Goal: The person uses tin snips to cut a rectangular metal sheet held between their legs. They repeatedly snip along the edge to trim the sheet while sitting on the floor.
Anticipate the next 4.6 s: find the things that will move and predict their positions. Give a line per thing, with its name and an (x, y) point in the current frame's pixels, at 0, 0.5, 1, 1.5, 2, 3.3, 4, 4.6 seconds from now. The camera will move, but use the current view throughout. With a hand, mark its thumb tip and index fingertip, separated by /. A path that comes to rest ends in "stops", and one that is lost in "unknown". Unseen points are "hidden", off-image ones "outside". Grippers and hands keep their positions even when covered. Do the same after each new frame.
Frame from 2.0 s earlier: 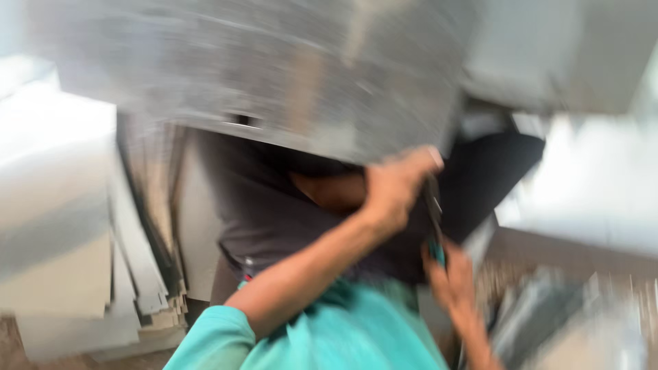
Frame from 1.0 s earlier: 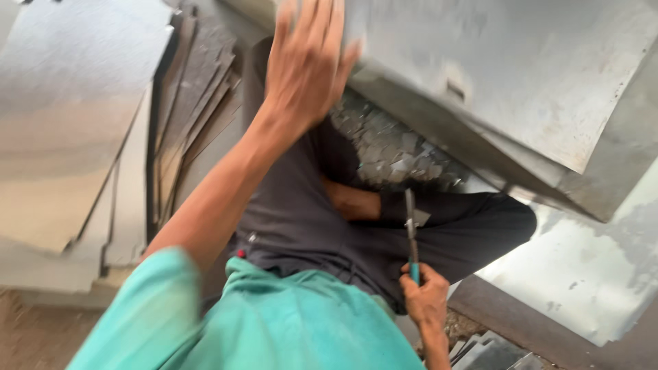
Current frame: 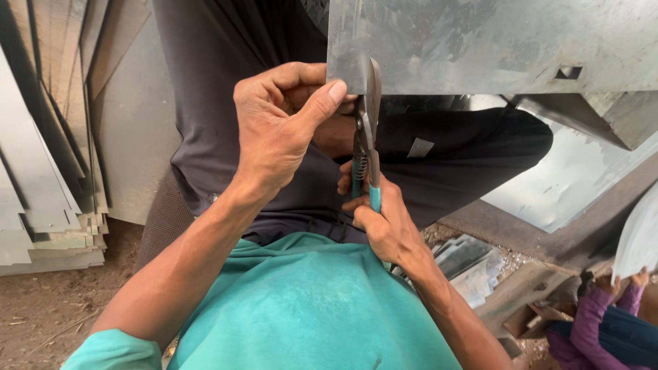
tin snips with teal handles: (368, 144) (369, 137) (431, 189) (426, 177) (437, 180) (363, 147) (440, 224) (433, 196)
galvanized metal sheet with slot and lettering: (493, 43) (492, 48) (286, 39) (276, 46) (269, 12) (464, 74) (333, 57) (317, 42)
left hand: (338, 88)/(341, 75) outside/(333, 16) (446, 133)/(440, 121) (447, 135)/(447, 124) (452, 132)/(436, 100) (350, 96)/(341, 93) (469, 159)/(457, 157) (462, 164)/(456, 153)
right hand: (362, 215)/(344, 170) (365, 200)/(360, 196) (398, 237)/(393, 200) (399, 222)/(391, 213) (411, 223)/(409, 215) (357, 216)/(345, 196) (407, 256)/(400, 220) (405, 239)/(399, 216)

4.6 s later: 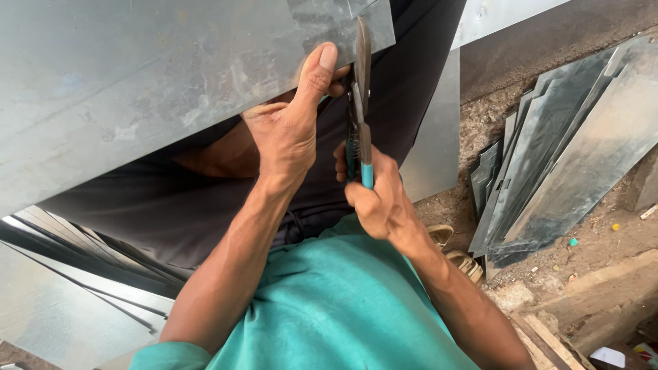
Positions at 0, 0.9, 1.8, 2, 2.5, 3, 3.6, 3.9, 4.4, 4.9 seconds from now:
tin snips with teal handles: (360, 113) (380, 104) (232, 146) (232, 149) (236, 135) (348, 128) (324, 116) (324, 112) (331, 105) (314, 111)
galvanized metal sheet with slot and lettering: (164, 72) (120, 56) (69, 29) (44, 39) (89, 9) (100, 116) (86, 118) (80, 118) outside (100, 55)
left hand: (327, 67)/(325, 52) outside (105, 152)/(103, 133) (98, 153)/(97, 135) outside/(41, 117) (249, 72)/(258, 54) (246, 71)/(250, 52) (248, 74)/(250, 57) (220, 35)/(194, 16) outside
right hand: (354, 188)/(342, 163) (388, 164)/(386, 157) (268, 222)/(244, 180) (267, 226)/(244, 187) (277, 199)/(276, 196) (344, 204)/(325, 160) (331, 201)/(317, 163) (330, 189)/(321, 167) (360, 161)/(354, 150) (331, 175)/(331, 172)

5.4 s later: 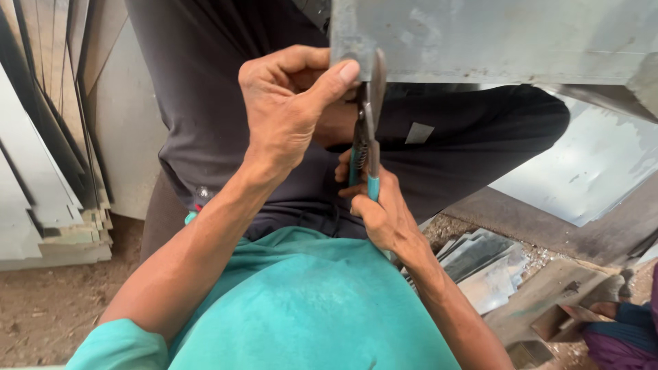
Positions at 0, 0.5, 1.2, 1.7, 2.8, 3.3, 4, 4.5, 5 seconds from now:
tin snips with teal handles: (369, 134) (372, 132) (435, 189) (436, 180) (433, 151) (429, 139) (409, 144) (355, 128) (361, 123)
galvanized metal sheet with slot and lettering: (493, 39) (482, 39) (425, 53) (422, 34) outside hidden hidden hidden hidden
galvanized metal sheet with slot: hidden hidden hidden hidden outside outside outside outside (462, 2)
left hand: (348, 68)/(347, 60) (353, 46)/(345, 56) (484, 139)/(477, 130) (478, 139)/(471, 132) outside outside outside (310, 49)/(315, 44) (312, 40)/(317, 43)
right hand: (360, 205)/(344, 159) (364, 193)/(358, 191) (400, 234)/(396, 196) (402, 215)/(393, 212) (397, 184)/(394, 172) (398, 175)/(393, 163) (382, 189)/(377, 183) (351, 201)/(334, 154) (364, 188)/(351, 173)

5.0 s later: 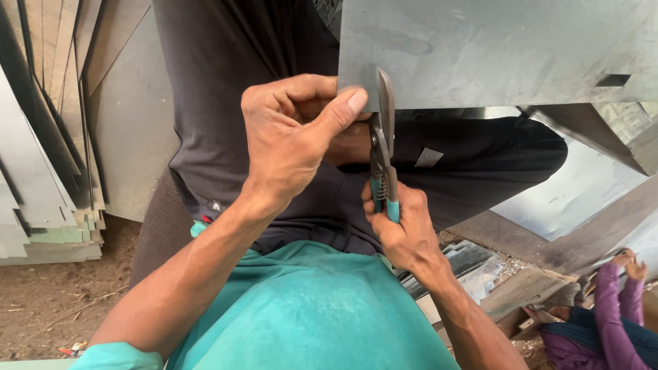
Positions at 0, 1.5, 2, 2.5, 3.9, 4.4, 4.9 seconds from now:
tin snips with teal handles: (383, 152) (437, 181) (411, 187) (374, 162) (433, 208) (425, 197) (430, 203)
galvanized metal sheet with slot: (499, 49) (303, 43) (331, 49) (499, 82) (377, 80) (349, 48) (390, 63)
left hand: (365, 86)/(367, 87) (463, 103)/(448, 100) (209, 30)/outside (354, 113)/(356, 102) (467, 173)/(463, 162) (490, 134)/(465, 147) outside
right hand: (382, 217)/(368, 200) (430, 227)/(434, 217) (391, 228)/(386, 224) (363, 241)/(345, 188) (399, 254)/(398, 215) (416, 241)/(418, 233) (401, 242)/(395, 236)

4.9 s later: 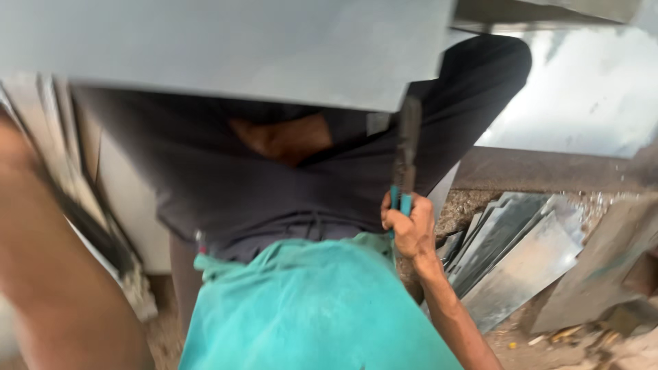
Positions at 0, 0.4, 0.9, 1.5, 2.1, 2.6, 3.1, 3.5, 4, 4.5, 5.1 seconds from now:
tin snips with teal handles: (406, 162) (349, 160) (298, 136) (307, 129) (393, 152) (389, 148) (425, 174) (342, 163) (308, 137) (315, 130) (403, 156)
galvanized metal sheet with slot: (236, 46) (341, 25) (292, 19) (324, 22) (267, 79) (259, 75) (218, 49) (372, 29) (332, 37) (355, 42) (299, 62)
left hand: (21, 27)/(33, 28) (245, 79)/(263, 74) (223, 96)/(224, 84) (181, 14)/(193, 63) (380, 96)/(380, 85) (371, 97)/(374, 88) (157, 36)/(138, 19) (240, 105)/(245, 100) (246, 102)/(248, 98) (226, 31)/(233, 71) (398, 103)/(398, 95)
right hand: (391, 212)/(385, 209) (359, 221)/(345, 204) (312, 211)/(291, 171) (322, 194)/(319, 188) (372, 212)/(363, 176) (366, 197)/(363, 197) (398, 217)/(393, 211) (354, 221)/(335, 195) (315, 208)/(299, 176) (331, 192)/(330, 188) (382, 211)/(372, 173)

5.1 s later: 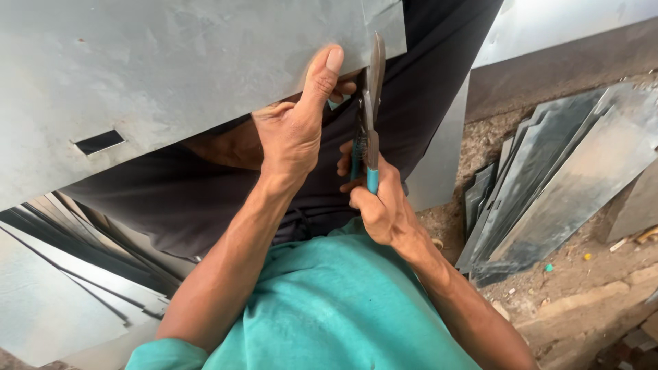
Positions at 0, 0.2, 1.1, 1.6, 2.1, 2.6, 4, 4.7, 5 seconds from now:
tin snips with teal handles: (369, 121) (364, 119) (398, 107) (381, 96) (369, 94) (325, 115) (246, 133) (335, 112) (336, 105)
galvanized metal sheet with slot: (180, 72) (175, 71) (9, 3) outside hidden hidden hidden hidden hidden
galvanized metal sheet with slot: hidden hidden outside outside outside outside outside (167, 91) (170, 101)
left hand: (333, 67)/(336, 52) (331, 70)/(332, 54) (347, 28)/(335, 16) outside outside (10, 125)/(46, 119) outside/(40, 109) (281, 66)/(277, 51) (280, 72)/(275, 58)
right hand: (358, 194)/(343, 150) (355, 194)/(343, 156) (394, 160)/(388, 154) (384, 147)/(381, 140) (379, 149)/(376, 140) (341, 174)/(333, 173) (285, 185)/(286, 177) (337, 187)/(323, 153) (334, 174)/(329, 168)

